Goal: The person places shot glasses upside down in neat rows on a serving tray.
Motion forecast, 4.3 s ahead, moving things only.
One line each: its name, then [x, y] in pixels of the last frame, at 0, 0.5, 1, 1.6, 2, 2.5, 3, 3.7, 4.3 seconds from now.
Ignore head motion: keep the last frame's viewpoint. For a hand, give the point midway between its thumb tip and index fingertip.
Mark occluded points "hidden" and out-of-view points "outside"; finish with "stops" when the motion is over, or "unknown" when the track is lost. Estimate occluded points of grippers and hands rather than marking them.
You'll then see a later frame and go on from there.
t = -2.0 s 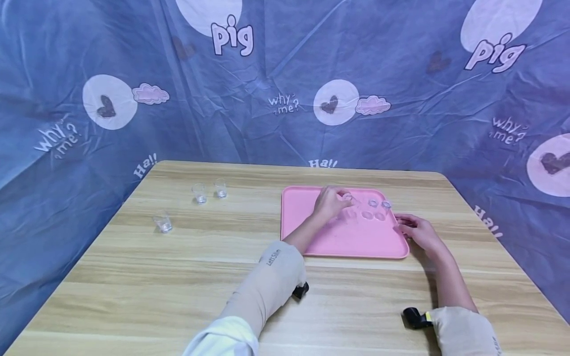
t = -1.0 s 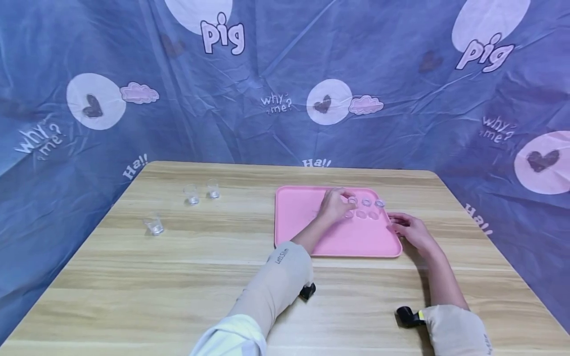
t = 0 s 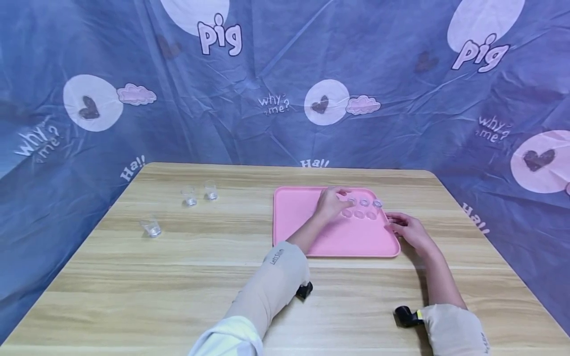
left hand: [360, 197] [330, 183] [289, 176] [219, 177] [173, 186] [144, 200] [145, 214] [156, 229] [155, 234]

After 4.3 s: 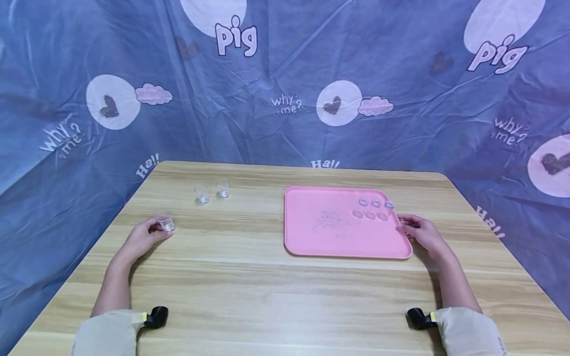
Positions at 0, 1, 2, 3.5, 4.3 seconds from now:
clear shot glass: [167, 223] [173, 219] [208, 201] [264, 194] [300, 194]
left hand: [170, 230] [177, 220] [214, 204] [271, 198] [305, 200]

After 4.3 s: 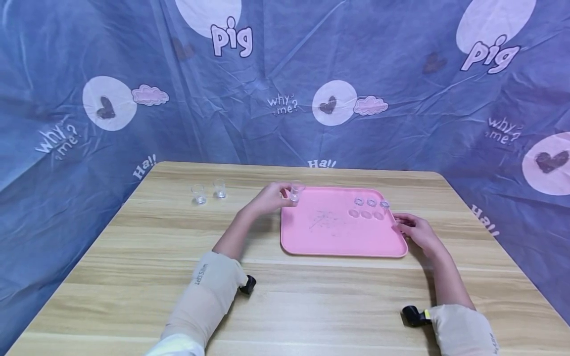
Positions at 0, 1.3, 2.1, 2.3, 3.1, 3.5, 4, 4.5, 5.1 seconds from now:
clear shot glass: [296, 194] [326, 195] [334, 197] [334, 196] [342, 201] [342, 203] stops
left hand: [301, 199] [333, 203] [336, 193] [339, 193] [353, 197] [354, 199] [357, 200] [345, 194] [299, 183]

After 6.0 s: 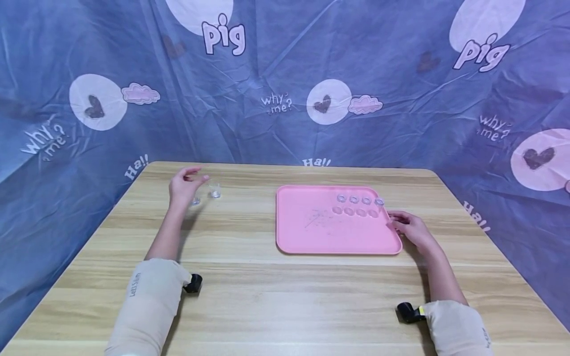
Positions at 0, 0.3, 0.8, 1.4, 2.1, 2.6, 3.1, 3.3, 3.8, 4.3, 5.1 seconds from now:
clear shot glass: [195, 199] [195, 199] [194, 195] [193, 195] [192, 196] [193, 195] [192, 194] [192, 189] [206, 180] [231, 175] [269, 173]
left hand: [206, 172] [194, 182] [199, 192] [197, 201] [196, 201] [196, 201] [195, 200] [197, 196] [211, 184] [237, 180] [276, 179]

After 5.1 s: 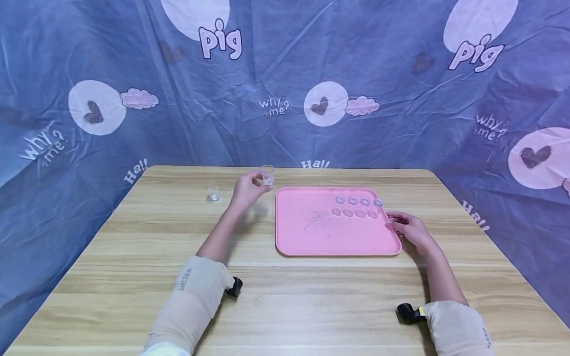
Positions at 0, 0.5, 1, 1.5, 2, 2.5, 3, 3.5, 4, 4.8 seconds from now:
clear shot glass: [267, 175] [285, 180] [302, 182] [312, 188] [318, 193] [316, 195] [318, 199] [317, 200] [326, 203] [325, 205]
left hand: [274, 181] [292, 184] [308, 186] [319, 190] [323, 201] [319, 201] [322, 197] [327, 194] [337, 198] [334, 195]

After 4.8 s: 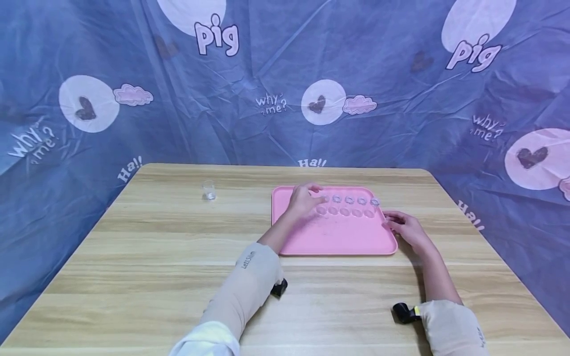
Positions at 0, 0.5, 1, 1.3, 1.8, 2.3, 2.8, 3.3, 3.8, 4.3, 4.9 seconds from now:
clear shot glass: [208, 191] [208, 191] [208, 191] [208, 191] [208, 191] [208, 192] [208, 191] [208, 191] [209, 190] [214, 189] [225, 184]
left hand: [331, 194] [296, 175] [250, 172] [224, 175] [211, 184] [213, 194] [213, 196] [213, 197] [213, 195] [218, 194] [231, 188]

